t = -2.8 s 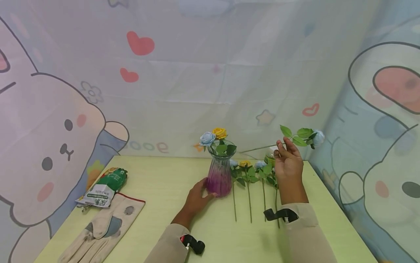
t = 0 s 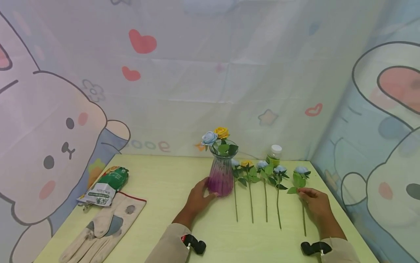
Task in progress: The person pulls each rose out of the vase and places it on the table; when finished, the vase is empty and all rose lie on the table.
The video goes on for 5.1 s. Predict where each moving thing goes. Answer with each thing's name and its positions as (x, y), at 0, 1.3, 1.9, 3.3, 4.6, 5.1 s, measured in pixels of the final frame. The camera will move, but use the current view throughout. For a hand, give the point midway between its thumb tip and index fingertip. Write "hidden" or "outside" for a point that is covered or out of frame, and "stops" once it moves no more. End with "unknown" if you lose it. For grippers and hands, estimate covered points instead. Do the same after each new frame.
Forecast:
left hand: (212, 182) (211, 182) (211, 180) (207, 153) (211, 145) (211, 143)
right hand: (291, 188) (290, 189) (292, 180) (238, 176) (228, 180) (227, 181)

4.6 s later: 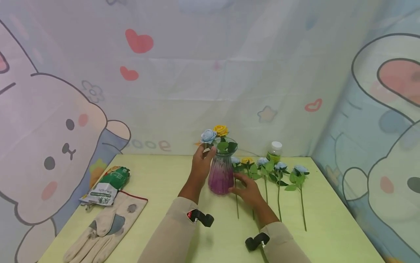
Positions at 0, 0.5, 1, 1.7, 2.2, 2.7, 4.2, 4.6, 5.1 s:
light blue rose: (211, 141) (210, 142) (212, 144) (206, 141) (203, 139) (199, 139) (192, 135) (188, 136) (178, 135)
left hand: (211, 143) (210, 141) (212, 142) (206, 138) (201, 133) (200, 133) (208, 143) (205, 140) (196, 138)

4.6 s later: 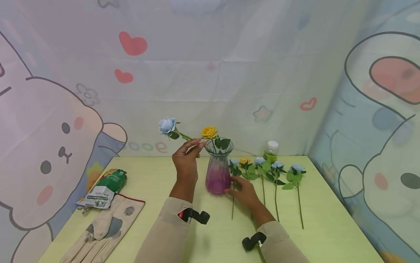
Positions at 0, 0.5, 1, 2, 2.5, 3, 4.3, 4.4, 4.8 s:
light blue rose: (184, 137) (175, 136) (165, 137) (166, 146) (189, 161) (197, 173) (202, 179) stops
left hand: (201, 141) (193, 139) (184, 138) (177, 145) (195, 164) (200, 175) (202, 180) stops

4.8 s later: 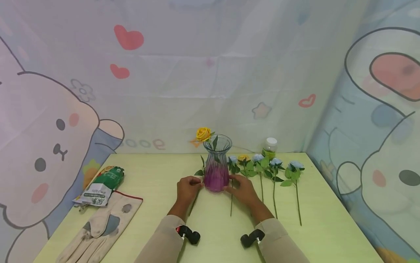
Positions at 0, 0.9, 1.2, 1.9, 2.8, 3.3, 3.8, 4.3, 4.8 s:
yellow rose: (209, 140) (209, 140) (209, 140) (209, 140) (209, 140) (209, 140) (208, 141) (208, 139) (201, 132)
left hand: (202, 180) (202, 183) (202, 184) (202, 177) (201, 151) (204, 143) (205, 140) (205, 136) (196, 126)

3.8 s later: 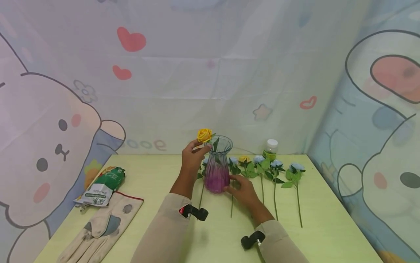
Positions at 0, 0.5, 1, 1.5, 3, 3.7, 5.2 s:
yellow rose: (209, 142) (209, 140) (202, 133) (199, 133) (193, 131) (192, 131) (182, 131)
left hand: (206, 141) (206, 137) (197, 127) (195, 124) (201, 138) stops

